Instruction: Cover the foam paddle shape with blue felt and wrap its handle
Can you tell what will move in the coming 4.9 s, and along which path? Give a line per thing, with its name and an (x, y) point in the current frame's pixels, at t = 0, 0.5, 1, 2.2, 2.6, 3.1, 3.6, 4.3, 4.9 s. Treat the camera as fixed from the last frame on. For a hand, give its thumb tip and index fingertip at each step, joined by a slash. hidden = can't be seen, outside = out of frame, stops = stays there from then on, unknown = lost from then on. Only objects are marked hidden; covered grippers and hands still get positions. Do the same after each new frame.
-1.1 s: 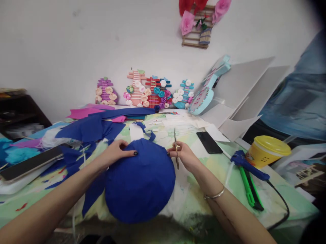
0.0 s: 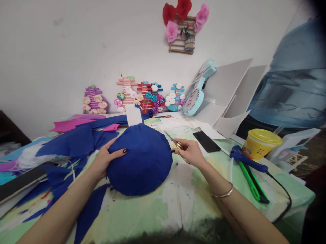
blue felt-covered foam paddle: (140, 159) (139, 159) (140, 159) (138, 152) (142, 145) (148, 145) (139, 140) (139, 139) (136, 136)
gold scissors: (177, 144) (173, 145) (173, 146) (178, 145) (168, 151) (168, 151) (168, 151) (168, 151) (178, 144)
left hand: (128, 149)/(124, 137) (128, 149)/(124, 136) (127, 149)/(123, 136) (124, 144)/(125, 142) (126, 146)/(130, 141) (128, 146)/(133, 148) (137, 149)/(137, 141) (140, 149)/(138, 139) (136, 148)/(133, 138)
right hand: (170, 150)/(171, 141) (168, 153)/(169, 141) (168, 153)/(169, 143) (184, 149)/(182, 143) (172, 145)/(171, 142) (174, 144)/(174, 140) (164, 154)/(161, 149) (155, 162)/(153, 160) (179, 145)/(178, 143)

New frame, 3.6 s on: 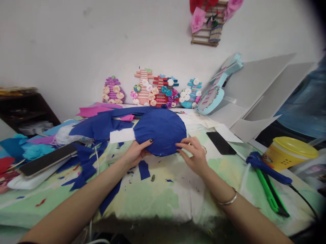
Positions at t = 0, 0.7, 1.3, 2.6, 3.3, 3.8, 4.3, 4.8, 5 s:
blue felt-covered foam paddle: (160, 132) (160, 131) (156, 129) (150, 130) (150, 131) (150, 130) (148, 129) stops
gold scissors: (203, 148) (203, 148) (195, 142) (171, 152) (170, 151) (172, 151) (189, 143) (182, 144) (188, 146)
left hand: (154, 141)/(153, 133) (156, 141)/(154, 131) (152, 140)/(150, 130) (147, 137)/(146, 132) (148, 138)/(147, 133) (148, 138)/(147, 131) (146, 137)/(144, 130) stops
right hand: (180, 149)/(176, 144) (170, 155)/(169, 153) (193, 143)/(191, 140) (169, 160)/(172, 149) (169, 159)/(171, 149) (170, 158)/(172, 148) (190, 148)/(190, 145) (182, 148)/(184, 146) (191, 149)/(190, 146)

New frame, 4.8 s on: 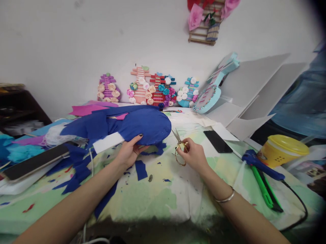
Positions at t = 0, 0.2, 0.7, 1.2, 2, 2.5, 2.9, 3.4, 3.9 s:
blue felt-covered foam paddle: (145, 127) (145, 127) (148, 128) (153, 130) (158, 134) (156, 133) (162, 133) (169, 132) (198, 117)
gold scissors: (180, 144) (186, 145) (198, 153) stops
left hand: (143, 136)/(141, 130) (143, 136)/(142, 131) (145, 137)/(143, 131) (148, 139)/(146, 131) (154, 144)/(151, 133) (154, 143)/(150, 132) unknown
right hand: (180, 148)/(182, 145) (188, 148)/(188, 145) (174, 151)/(171, 139) (174, 150)/(171, 137) (179, 148)/(175, 150) (185, 145)/(184, 146) (193, 136)/(195, 137) (164, 160)/(159, 160) (179, 142)/(173, 140)

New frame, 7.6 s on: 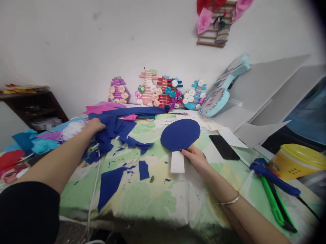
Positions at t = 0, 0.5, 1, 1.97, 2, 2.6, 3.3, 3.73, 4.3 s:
wide blue felt strip: hidden hidden (100, 120) (147, 106) (153, 110) (183, 143) (199, 137) (202, 137) (179, 146)
small blue felt piece: hidden hidden hidden hidden hidden hidden (155, 134) (153, 142) (146, 143)
large blue felt sheet: (95, 124) (84, 120) (94, 126) stops
right hand: (179, 150)/(178, 151) (180, 150)/(177, 151) (180, 150)/(178, 150) (189, 140)/(189, 149) (190, 140)/(187, 146) (190, 146)/(192, 145) (205, 140)/(206, 135) (206, 142)/(206, 136) (183, 151)/(183, 146)

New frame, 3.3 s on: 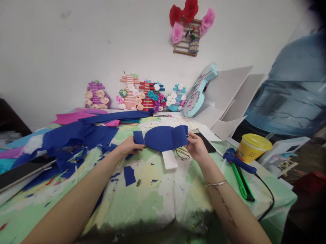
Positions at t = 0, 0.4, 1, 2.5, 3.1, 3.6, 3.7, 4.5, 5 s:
blue felt-covered foam paddle: (160, 138) (160, 138) (160, 138) (160, 138) (160, 138) (162, 139) (163, 138) (158, 102) (151, 112)
wide blue felt strip: (180, 136) (182, 135) (162, 146) (172, 162) (178, 149) (187, 158) (193, 156) (182, 175) (195, 186)
small blue felt piece: (139, 138) (137, 146) (130, 147) stops
left hand: (148, 145)/(144, 141) (137, 146)/(134, 141) (164, 151)/(158, 141) (167, 157)/(168, 158) (161, 149)/(161, 152) (170, 159)/(168, 158) (170, 160)/(168, 157) (155, 144)/(154, 140) (157, 146)/(153, 141)
right hand: (185, 138)/(186, 133) (185, 139)/(185, 134) (166, 150)/(166, 146) (169, 153)/(166, 151) (182, 141)/(182, 141) (174, 147)/(174, 148) (168, 159)/(167, 158) (171, 166)/(166, 160) (183, 183)/(180, 184)

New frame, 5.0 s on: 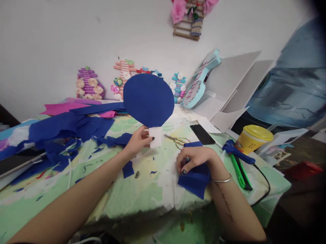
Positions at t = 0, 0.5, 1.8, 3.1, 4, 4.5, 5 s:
blue felt-covered foam paddle: (149, 100) (157, 111) (160, 118) (159, 114) (154, 112) (155, 112) (156, 114)
wide blue felt strip: (195, 178) (182, 163) (179, 154) (177, 150) stops
left hand: (155, 138)/(152, 132) (163, 147)/(160, 133) (165, 146)/(163, 136) (161, 143)/(162, 133) (161, 141)/(159, 132) (163, 142)/(161, 133) (163, 143)/(161, 134)
right hand: (183, 175)/(179, 176) (174, 155)/(175, 154) (168, 142)/(174, 142) (174, 137)/(175, 136) (175, 134)/(176, 137) (168, 140)/(168, 144) (168, 141)/(166, 138)

